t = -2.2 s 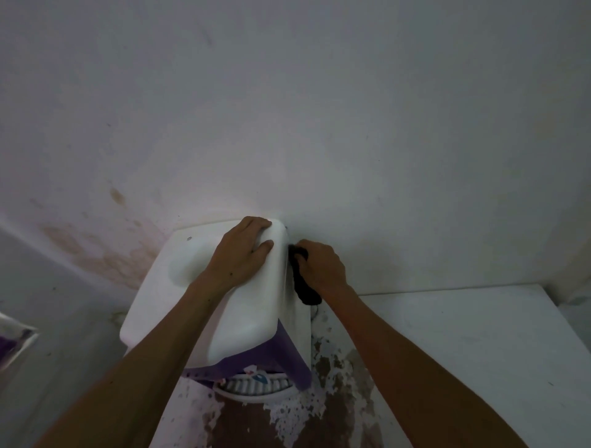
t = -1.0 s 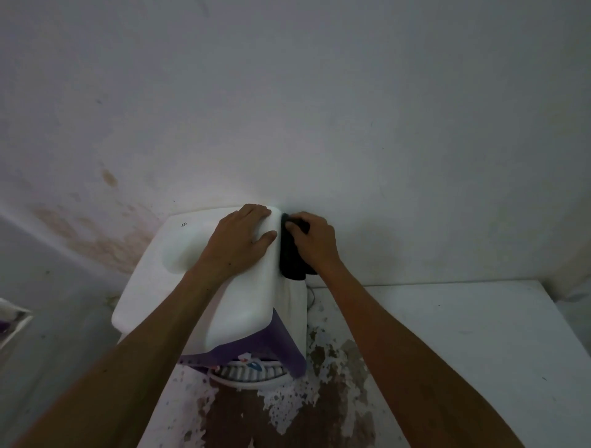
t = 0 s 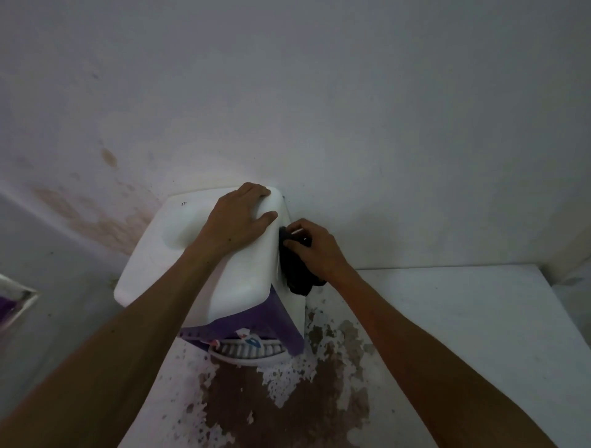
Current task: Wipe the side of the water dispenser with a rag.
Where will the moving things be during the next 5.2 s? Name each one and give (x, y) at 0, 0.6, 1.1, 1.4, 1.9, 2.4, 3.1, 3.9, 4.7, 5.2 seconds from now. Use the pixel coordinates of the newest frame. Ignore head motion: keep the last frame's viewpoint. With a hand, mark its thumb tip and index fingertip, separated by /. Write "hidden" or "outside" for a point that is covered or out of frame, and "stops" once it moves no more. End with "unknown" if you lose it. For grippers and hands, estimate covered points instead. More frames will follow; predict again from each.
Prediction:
dark rag with a yellow patch: (295, 266) (293, 280) (289, 303) (284, 314) (289, 316) (287, 302) (298, 321) (294, 271) (302, 296) (289, 233)
left hand: (272, 213)/(265, 196) (276, 216)/(264, 197) (269, 222)/(259, 203) (265, 219)/(259, 205) (268, 222)/(258, 205) (266, 222)/(258, 202) (266, 222)/(258, 202) (268, 222)/(258, 200) (272, 227)/(260, 200) (270, 209)/(264, 195)
right hand: (287, 240)/(287, 235) (285, 257)/(284, 250) (288, 278)/(284, 272) (283, 292)/(279, 282) (288, 291)/(284, 284) (286, 274)/(284, 269) (295, 292)/(296, 290) (293, 246)/(291, 244) (299, 275)/(296, 264) (293, 212)/(289, 205)

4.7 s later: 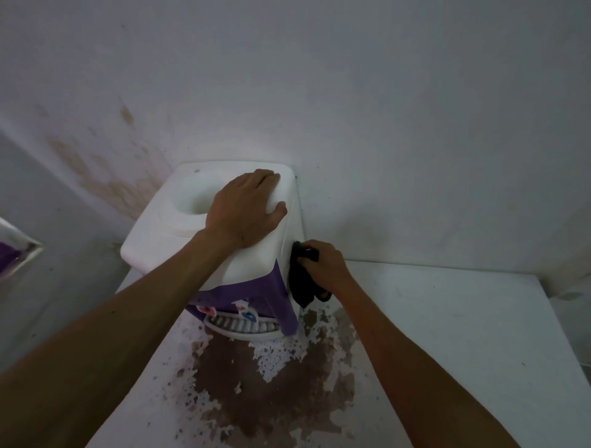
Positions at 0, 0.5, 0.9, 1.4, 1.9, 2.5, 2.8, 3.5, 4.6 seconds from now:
dark rag with a yellow patch: (302, 277) (298, 213) (306, 254) (307, 260) (308, 270) (301, 276) (300, 290) (295, 309) (295, 315)
left hand: (283, 203)/(273, 175) (282, 185)/(278, 172) (286, 186)/(282, 166) (287, 185)/(288, 162) (288, 186)/(288, 163) (289, 187)/(287, 165) (288, 187)/(289, 165) (289, 188)/(288, 166) (275, 291)/(272, 322)
right hand: (302, 256)/(300, 245) (304, 193)/(301, 185) (310, 235)/(305, 234) (312, 240)/(305, 240) (308, 247)/(303, 247) (300, 252)/(296, 248) (300, 268)/(299, 264) (294, 282)/(295, 281) (297, 291)/(294, 286)

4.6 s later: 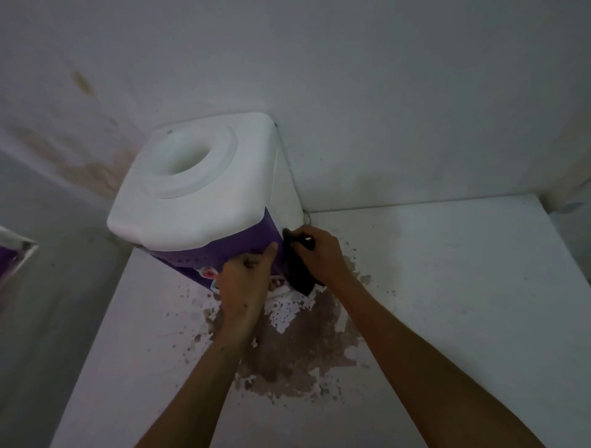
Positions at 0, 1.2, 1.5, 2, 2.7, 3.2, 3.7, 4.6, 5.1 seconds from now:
dark rag with a yellow patch: (296, 265) (308, 275) (295, 263) (299, 269) (306, 281) (311, 278) (310, 278) (306, 237) (305, 226)
left hand: (271, 241)/(273, 271) (275, 246)/(271, 254) (278, 250)/(269, 254) (285, 250)/(267, 258) (286, 251)/(266, 260) (286, 251)/(266, 260) (287, 252)/(264, 260) (287, 254)/(268, 264) (288, 255)/(269, 264)
right hand: (295, 242)/(291, 238) (301, 254)/(299, 252) (294, 239)/(289, 236) (299, 247)/(298, 248) (300, 255)/(302, 257) (308, 256)/(306, 253) (302, 260)/(301, 256) (302, 218)/(305, 216) (310, 217)/(308, 220)

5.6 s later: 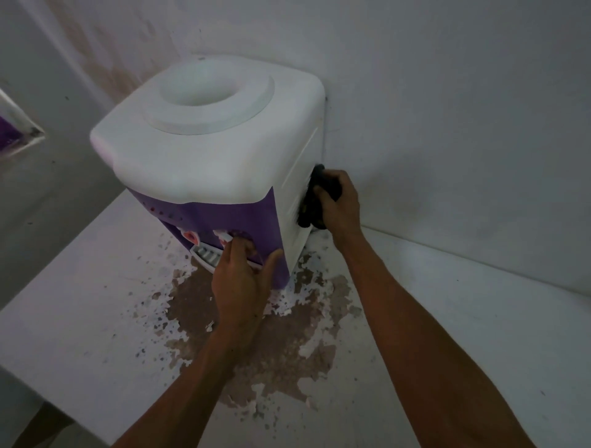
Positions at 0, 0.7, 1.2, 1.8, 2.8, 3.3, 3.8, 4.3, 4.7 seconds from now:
dark rag with a yellow patch: (315, 198) (295, 242) (316, 186) (311, 206) (276, 234) (249, 203) (177, 240) (28, 108) (34, 117)
left hand: (279, 250)/(255, 253) (279, 249)/(254, 252) (280, 248)/(255, 251) (279, 249)/(254, 251) (241, 256)/(252, 253) (193, 233)/(193, 241) (148, 184)/(157, 197) outside/(47, 73) (44, 99)/(34, 94)
right hand: (318, 191)/(319, 178) (300, 230)/(299, 218) (325, 182)/(323, 168) (319, 191)/(317, 183) (276, 218)/(279, 199) (253, 176)/(256, 156) (178, 204)/(190, 190) (28, 56)/(47, 53) (89, 82)/(84, 80)

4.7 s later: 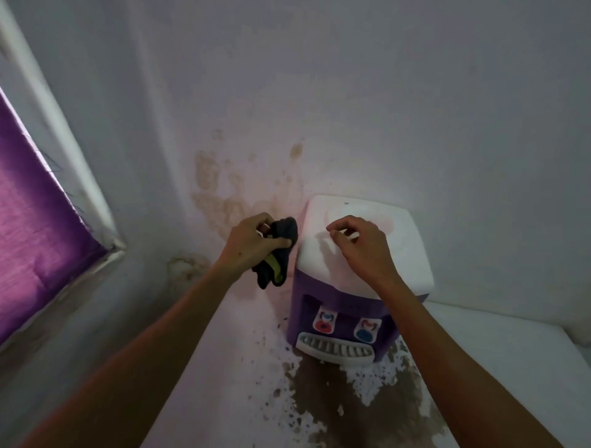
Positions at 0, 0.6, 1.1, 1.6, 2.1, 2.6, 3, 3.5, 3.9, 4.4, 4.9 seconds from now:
dark rag with a yellow patch: (276, 252) (289, 277) (304, 294) (304, 293) (302, 287) (302, 277) (301, 271) (301, 269) (298, 237) (300, 222) (297, 259)
left hand: (291, 240)/(276, 237) (293, 265)/(299, 265) (307, 278)/(313, 280) (306, 293)/(305, 278) (306, 275)/(307, 265) (307, 262)/(307, 253) (305, 264)/(304, 251) (303, 258)/(305, 252) (301, 223)/(302, 219) (302, 212)/(305, 208) (302, 245)/(303, 248)
right hand: (334, 231)/(328, 229) (326, 248)/(337, 227) (340, 255)/(354, 238) (334, 233)/(351, 236) (334, 236)/(354, 223) (334, 238)/(355, 224) (333, 239)/(353, 227) (328, 215)/(351, 214) (325, 212)/(338, 205) stops

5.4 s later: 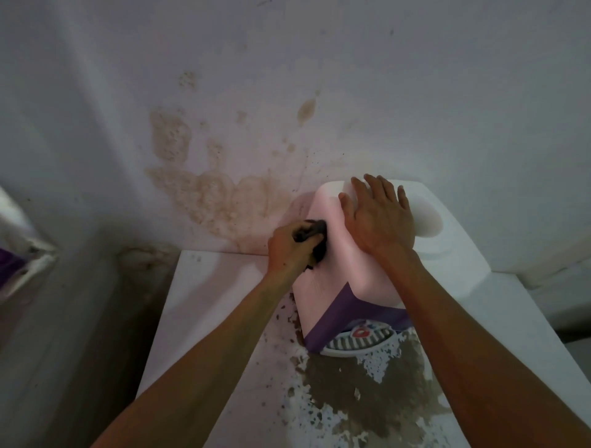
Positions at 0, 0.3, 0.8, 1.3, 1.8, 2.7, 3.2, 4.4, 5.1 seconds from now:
dark rag with a yellow patch: (316, 242) (329, 285) (327, 305) (320, 295) (318, 311) (313, 258) (301, 247) (309, 303) (321, 320)
left hand: (319, 235)/(319, 230) (333, 274)/(335, 270) (332, 290)/(333, 284) (328, 284)/(328, 281) (326, 298)/(325, 295) (318, 242)/(316, 240) (308, 228)/(305, 226) (316, 294)/(316, 289) (328, 309)/(328, 300)
right hand: (348, 195)/(360, 179) (349, 195)/(360, 182) (340, 204)/(345, 187) (338, 205)/(347, 189) (341, 204)/(348, 190) stops

